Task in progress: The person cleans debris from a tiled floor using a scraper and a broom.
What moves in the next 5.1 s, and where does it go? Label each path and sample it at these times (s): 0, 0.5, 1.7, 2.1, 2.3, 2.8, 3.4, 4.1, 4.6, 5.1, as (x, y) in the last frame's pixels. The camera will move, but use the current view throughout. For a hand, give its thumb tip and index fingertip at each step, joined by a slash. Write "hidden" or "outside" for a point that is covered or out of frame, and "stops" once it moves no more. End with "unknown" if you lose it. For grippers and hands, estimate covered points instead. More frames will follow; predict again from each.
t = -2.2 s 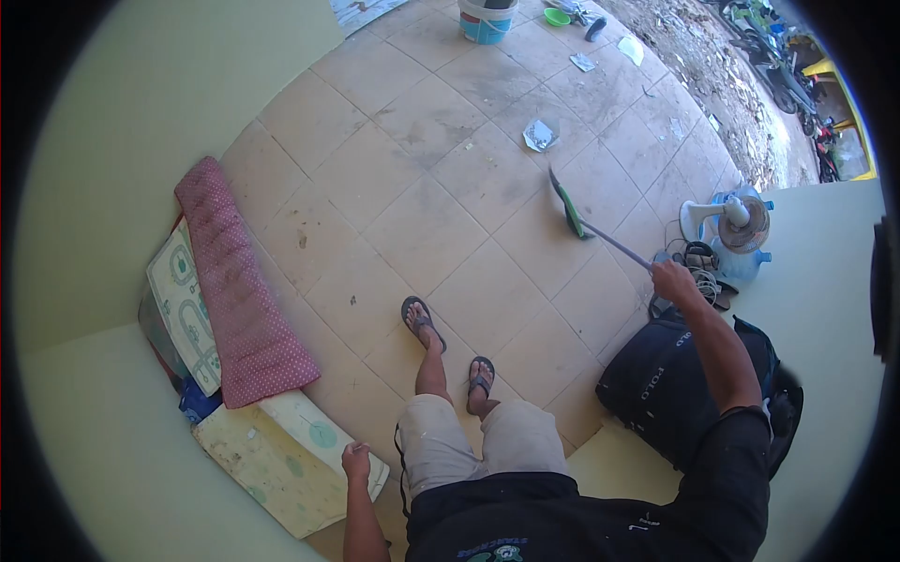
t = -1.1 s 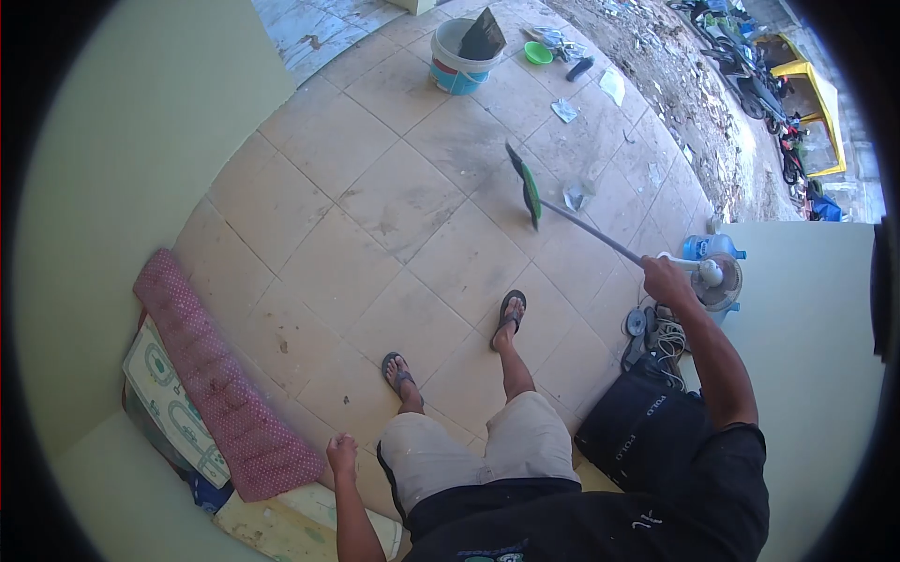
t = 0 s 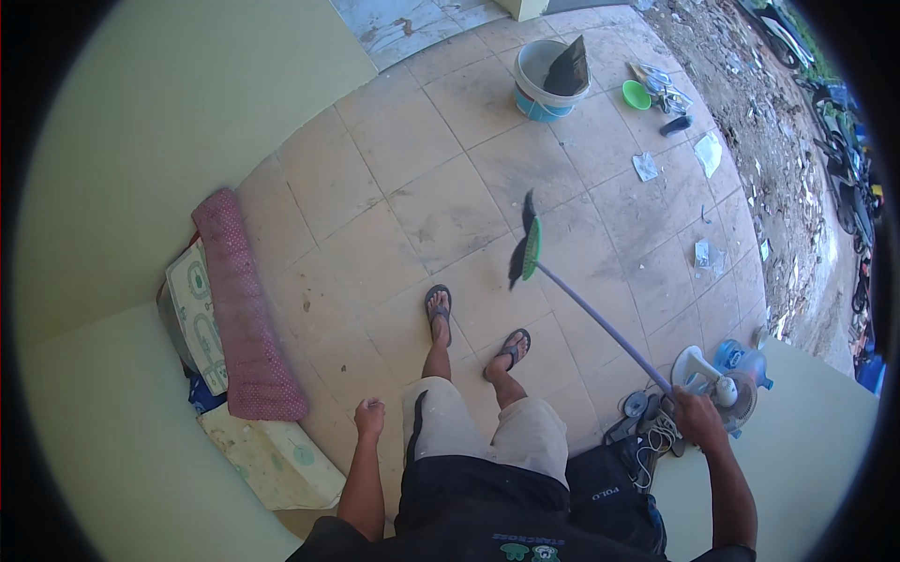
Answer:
green broom with purple handle: (588, 308) (404, 249) (649, 188) (604, 163) (581, 152) (314, 106) (425, 40) (494, 36) (495, 112) (670, 250)
white and blue bucket with a tile in it: (550, 80) (550, 80) (547, 82) (480, 88) (433, 97) (276, 167) (276, 169) (308, 128) (324, 128) (324, 128)
left hand: (379, 401)/(376, 398) (346, 319)/(346, 314) (539, 97)/(531, 102) unknown
right hand: (677, 404)/(673, 389) (505, 298)/(497, 291) (650, 279)/(650, 288) unknown

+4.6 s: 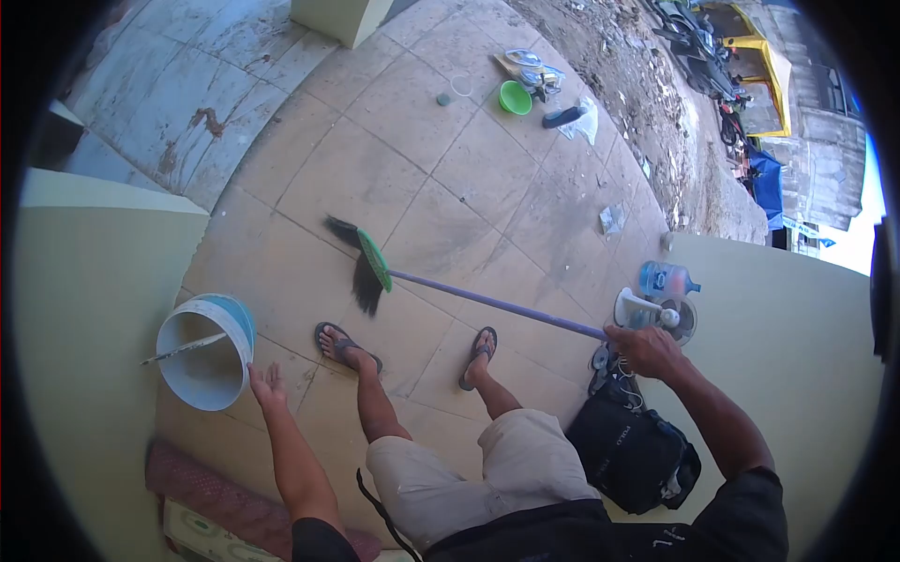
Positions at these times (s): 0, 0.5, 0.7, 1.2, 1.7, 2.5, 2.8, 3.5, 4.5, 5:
green broom with purple handle: (471, 296) (642, 320) (613, 412) (581, 472) (691, 269) (653, 355) (687, 293) (717, 242) (703, 199) (675, 217)
left hand: (246, 369)/(258, 368) (383, 410)/(372, 410) (485, 356)/(469, 345) (604, 268)/(592, 254) (627, 160)/(612, 153) (627, 146)/(615, 143) (643, 143)/(631, 139) (684, 181)/(675, 175) (662, 154)/(657, 150) (627, 153)/(626, 152)
right hand: (626, 347)/(616, 331) (660, 411)/(657, 407) (624, 497)/(619, 501) (572, 483)/(568, 487) (694, 288)/(685, 291) (656, 370)/(655, 371) (689, 299)/(684, 301) (722, 271)/(716, 272) (742, 242)/(734, 240) (722, 251)/(717, 250)

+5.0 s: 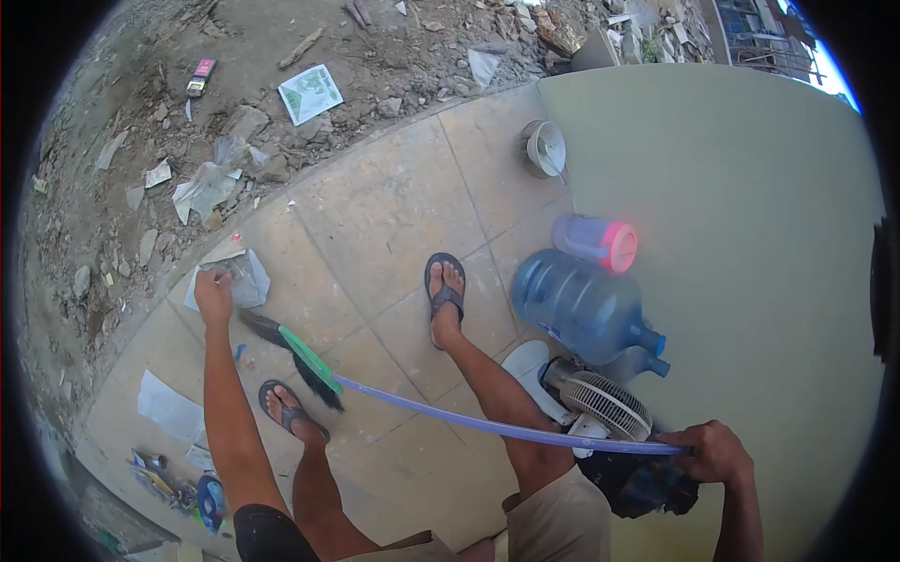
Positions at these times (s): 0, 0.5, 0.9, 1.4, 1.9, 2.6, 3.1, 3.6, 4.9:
green broom with purple handle: (443, 414) (534, 375) (558, 352) (607, 399) outside hidden outside outside (129, 535)
blue plastic bottle: (210, 502) (210, 502) (210, 502) (210, 502) (210, 502) (210, 502) (210, 502) (210, 502) (291, 522)
small metal piece: (221, 275) (364, 222) (586, 194) hidden hidden hidden hidden hidden hidden
left hand: (221, 278)/(219, 277) (344, 228)/(343, 230) (577, 218)/(560, 211) (311, 509)/(283, 503) outside (525, 556)/(521, 550) outside/(521, 560) outside (306, 550)/(309, 551)
right hand: (677, 465)/(663, 443) (678, 409)/(662, 398) (663, 401)/(648, 390) (699, 397)/(687, 393) outside/(576, 561) unknown

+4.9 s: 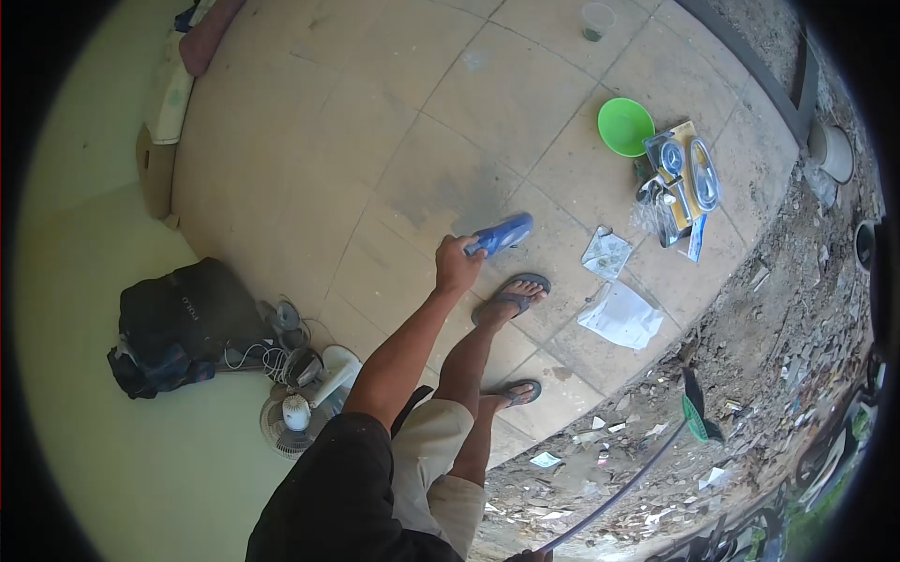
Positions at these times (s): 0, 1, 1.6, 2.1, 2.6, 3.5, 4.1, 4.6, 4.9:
green broom with purple handle: (640, 473) (677, 411) (655, 405) (655, 405) (656, 404) (642, 393) (644, 392) (652, 412) (666, 429)
green plastic bowl: (626, 126) (626, 126) (605, 134) (453, 182) (340, 233) stops
blue plastic bottle: (502, 235) (342, 275) stops
packaged shower set and faucet: (681, 183) (681, 183) (681, 183) (681, 183) (681, 183) (684, 192) (636, 193) (525, 222) (442, 293)
left hand: (483, 252)/(475, 237) (559, 210)/(542, 193) (592, 148)/(588, 144) unknown
right hand: (549, 552)/(539, 553) (581, 488)/(583, 486) (559, 467)/(563, 466) unknown

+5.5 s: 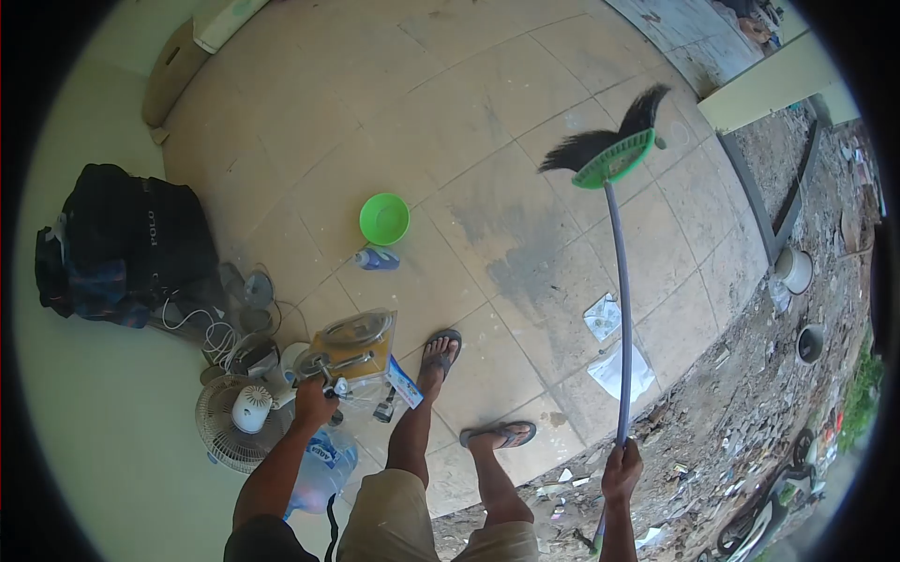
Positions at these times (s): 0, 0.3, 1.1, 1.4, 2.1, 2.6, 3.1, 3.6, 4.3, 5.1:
green broom with purple handle: (624, 288) (493, 115) (620, 318) (565, 226) (704, 537) (599, 479) (655, 519) outside outside (702, 529)
packaged shower set and faucet: (357, 357) (313, 319) (332, 309) stops
left hand: (334, 397)/(329, 382) (300, 362)/(293, 350) (346, 335)/(332, 340) (357, 361)/(338, 352) (369, 496)/(353, 480) (397, 521)/(378, 500) (368, 527)/(357, 512) (372, 500)/(367, 480) (282, 502)/(283, 498) (463, 470)/(448, 449)
right hand: (618, 446)/(618, 444) (536, 187)/(538, 178) (625, 501)/(644, 471) (617, 327)/(617, 301) outside (602, 550)/(592, 544) outside outside outside outside

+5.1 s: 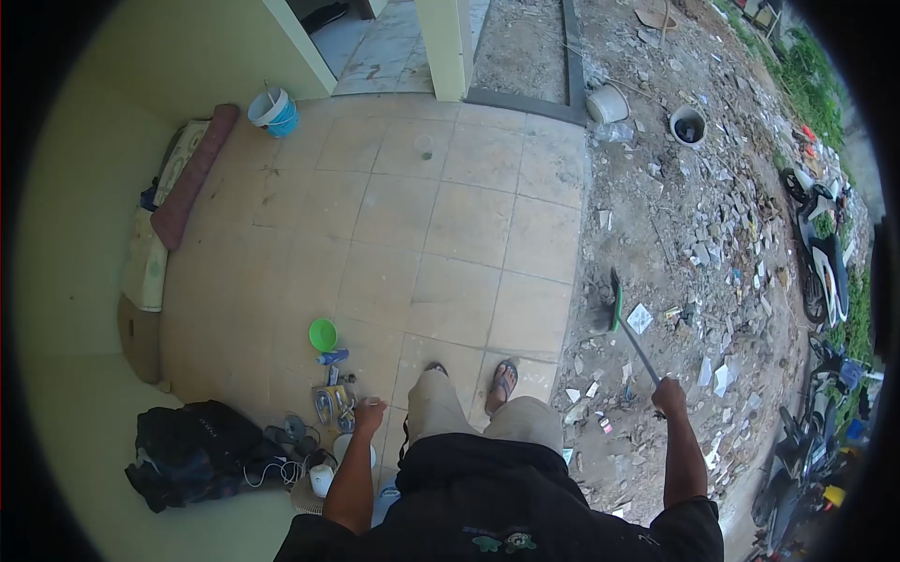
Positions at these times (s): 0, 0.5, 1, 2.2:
green broom with purple handle: (631, 339) (577, 230) hidden hidden
left hand: (383, 402)/(377, 400) (386, 239)/(381, 245) unknown
right hand: (658, 390)/(659, 390) (603, 343)/(611, 355) unknown

